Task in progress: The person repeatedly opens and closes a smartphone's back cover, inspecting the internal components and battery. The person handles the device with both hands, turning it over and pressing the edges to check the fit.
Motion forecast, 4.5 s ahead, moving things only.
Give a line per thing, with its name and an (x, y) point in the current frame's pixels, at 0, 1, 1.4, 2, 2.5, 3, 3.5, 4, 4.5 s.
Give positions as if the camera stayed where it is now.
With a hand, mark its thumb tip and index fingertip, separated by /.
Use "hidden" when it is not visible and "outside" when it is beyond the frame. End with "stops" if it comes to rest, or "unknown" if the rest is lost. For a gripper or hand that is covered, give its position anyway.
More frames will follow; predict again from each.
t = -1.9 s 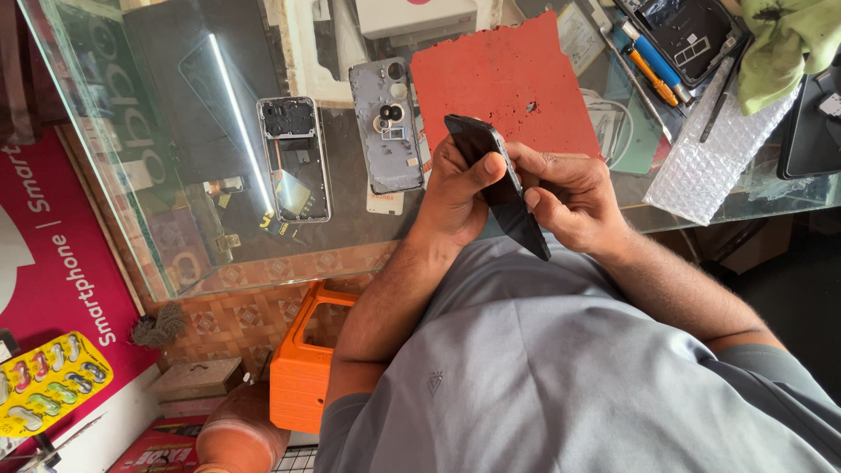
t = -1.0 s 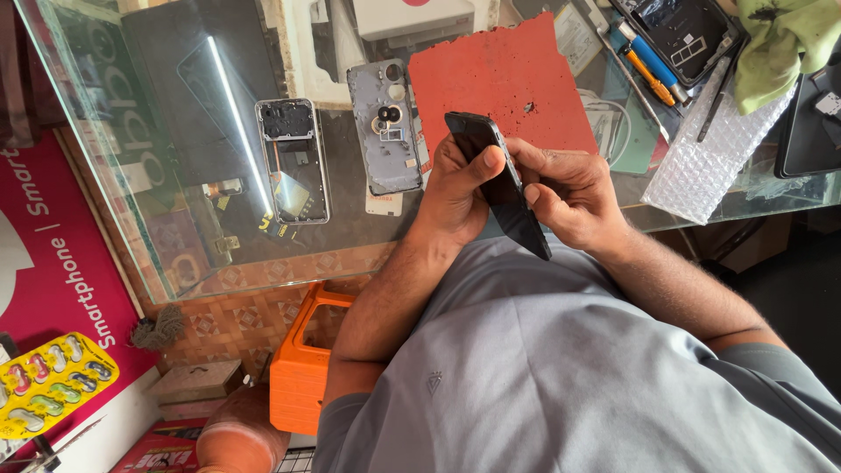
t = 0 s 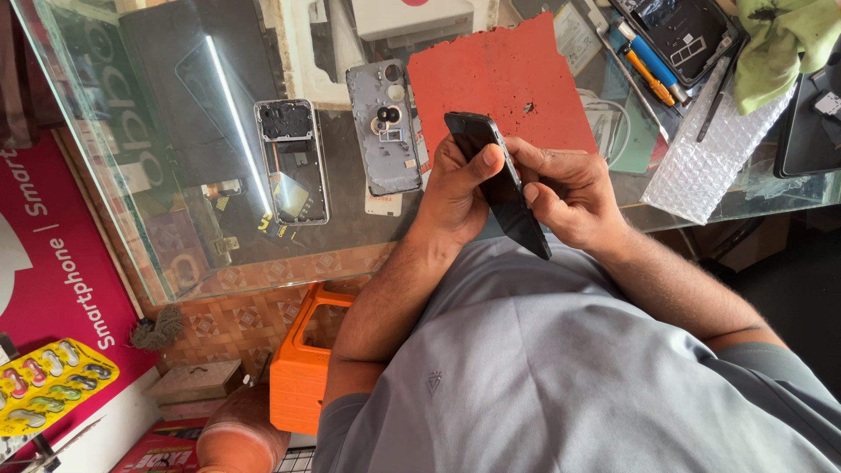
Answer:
black smartphone with exposed battery: (499, 185) (526, 191) (532, 182) (532, 177) (531, 193) (516, 185) (501, 159) (510, 134) (504, 108)
left hand: (494, 153)/(511, 154) (518, 282)/(494, 232) (523, 247)/(496, 227) (525, 241)/(500, 208) (499, 218)/(509, 229) (515, 227)/(507, 200) (506, 167)/(493, 154) (515, 114)/(500, 108) (521, 63)/(493, 60)
right hand: (528, 189)/(507, 148) (551, 190)/(555, 197) (550, 203)/(552, 197) (552, 193)/(554, 188) (555, 206)/(557, 199) (532, 174)/(534, 174) (531, 157)/(524, 156) (529, 117)/(524, 123) (531, 106)/(511, 101)

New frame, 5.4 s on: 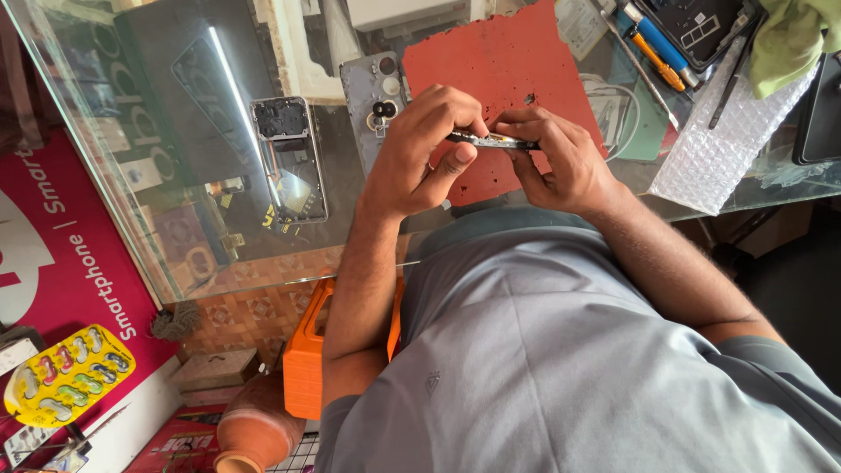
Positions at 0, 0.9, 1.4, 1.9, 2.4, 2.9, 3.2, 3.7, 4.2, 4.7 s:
black smartphone with exposed battery: (493, 141) (501, 105) (505, 110) (505, 113) (505, 115) (506, 115) (478, 108) (477, 115) (475, 118) (493, 109)
left hand: (481, 149)/(477, 132) (508, 53)/(497, 72) (511, 51)/(496, 80) (509, 46)/(486, 83) (510, 45)/(490, 76) (512, 45)/(491, 73) (467, 21)/(470, 51) (468, 26)/(459, 69) (469, 33)/(458, 79) (459, 46)/(482, 45)
right hand: (514, 144)/(511, 128) (537, 117)/(523, 100) (557, 130)/(530, 101) (553, 127)/(528, 103) (556, 124)/(527, 101) (559, 121)/(525, 99) (510, 176)/(494, 126) (500, 185)/(483, 124) (500, 187)/(483, 129) (508, 182)/(498, 110)

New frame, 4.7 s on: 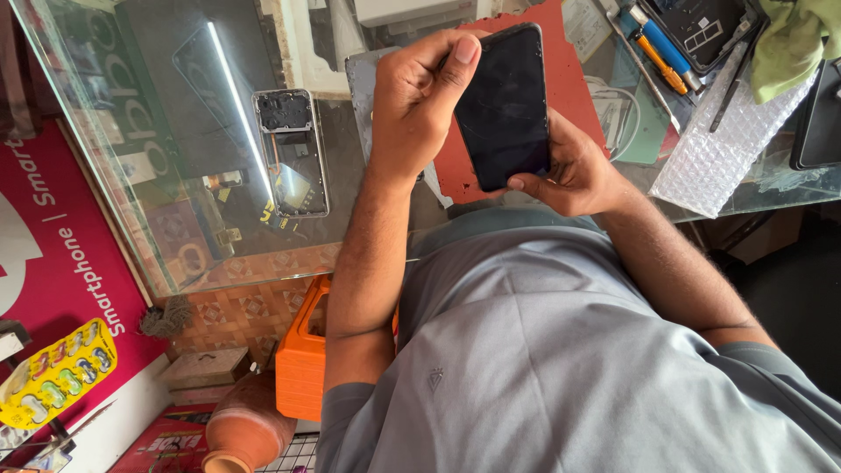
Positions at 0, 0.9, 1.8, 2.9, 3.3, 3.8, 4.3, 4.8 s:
black smartphone with exposed battery: (502, 108) (500, 106) (497, 94) (482, 114) (479, 113) (484, 116) (500, 115) (499, 122)
left hand: (472, 43)/(494, 42) (463, 29)/(488, 29) (480, 105)/(501, 119) (466, 85)/(454, 55) (482, 54)/(480, 70) (486, 69)/(471, 81) (428, 62)/(496, 62) (433, 66)/(482, 70)
right hand: (514, 181)/(507, 109) (515, 184)/(504, 125) (492, 195)/(497, 108) (526, 156)/(515, 119) (522, 157)/(519, 121) (544, 146)/(507, 125) (565, 118)/(499, 112) (560, 130)/(512, 130)

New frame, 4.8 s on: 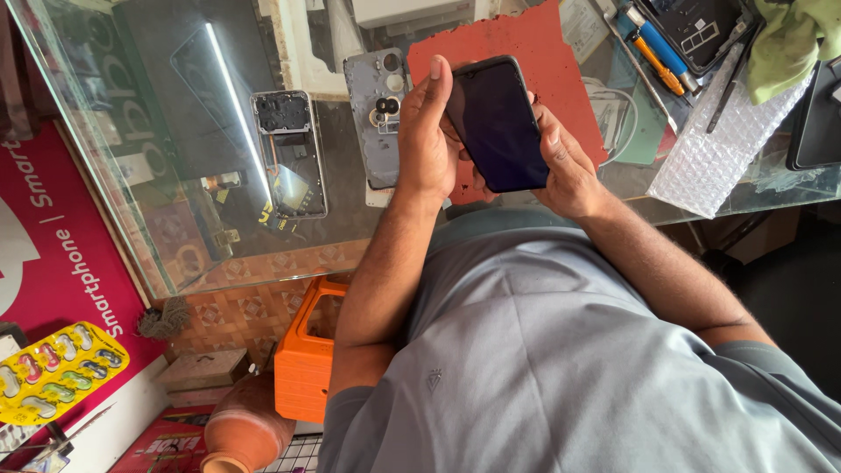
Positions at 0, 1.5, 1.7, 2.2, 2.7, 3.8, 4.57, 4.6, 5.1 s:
black smartphone with exposed battery: (497, 124) (500, 118) (502, 118) (502, 139) (506, 127) (483, 118) (477, 124) (475, 123) (467, 113)
left hand: (430, 67)/(479, 72) (420, 76)/(503, 95) (429, 87)/(516, 94) (429, 113)/(507, 102) (445, 101)/(504, 130) (420, 76)/(517, 90) (409, 73)/(507, 82) (408, 73)/(506, 81) (396, 63)/(484, 66)
right hand: (557, 131)/(509, 132) (575, 123)/(501, 106) (574, 116)/(496, 106) (569, 155)/(503, 113) (570, 126)/(492, 117) (604, 83)/(516, 126) (581, 77)/(538, 111) (580, 78)/(537, 112) (568, 85)/(531, 114)

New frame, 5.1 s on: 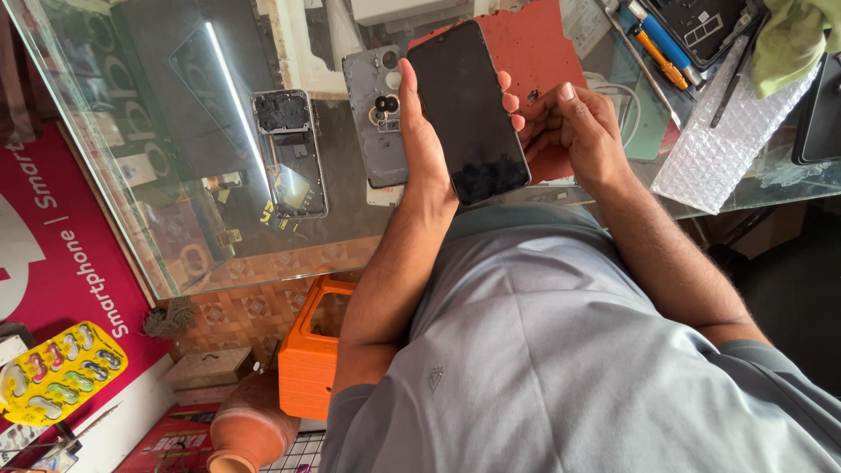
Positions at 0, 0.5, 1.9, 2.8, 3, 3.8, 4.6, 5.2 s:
black smartphone with exposed battery: (468, 113) (479, 123) (479, 123) (480, 126) (506, 127) (515, 169) (510, 146) (470, 167)
left hand: (396, 62)/(484, 65) (404, 77)/(509, 78) (409, 75)/(509, 74) (413, 81)/(510, 79) (482, 127)/(521, 112) (571, 239)/(531, 142) (480, 129)/(532, 120) (408, 118)/(507, 128)
right hand: (570, 85)/(532, 113) (567, 84)/(531, 112) (565, 86)/(530, 112) (566, 86)/(534, 117) (571, 103)/(538, 94) (556, 186)/(566, 176) (548, 173)/(630, 76) (565, 153)/(533, 128)

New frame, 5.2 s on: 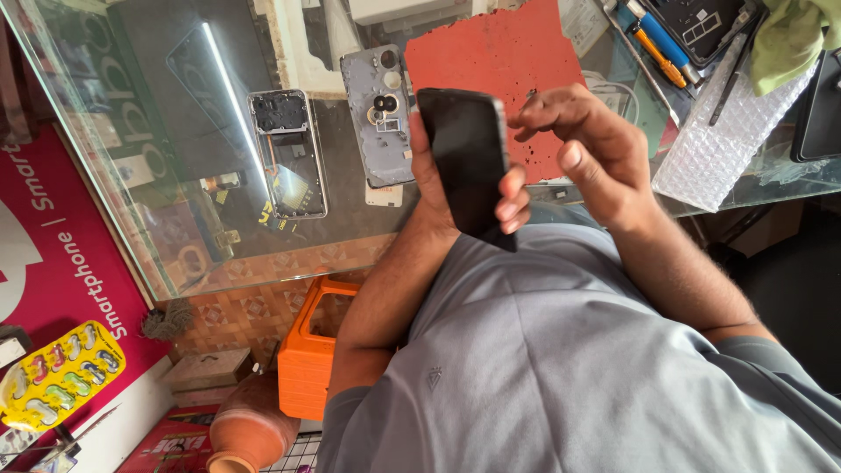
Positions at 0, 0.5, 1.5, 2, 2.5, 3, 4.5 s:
black smartphone with exposed battery: (469, 166) (481, 133) (490, 149) (520, 99) (502, 106) (527, 84) (492, 105)
left hand: (406, 117)/(506, 126) (406, 150)/(456, 79) (505, 207)/(478, 165) (498, 68)/(500, 34) (473, 75)/(480, 62) (426, 82)/(431, 52) (451, 129)/(447, 112)
right hand: (564, 151)/(533, 126) (516, 176)/(519, 142) (501, 156)/(512, 149) (537, 101)/(549, 82) (510, 134)/(510, 122) (541, 104)/(536, 89) (563, 71)/(542, 71)

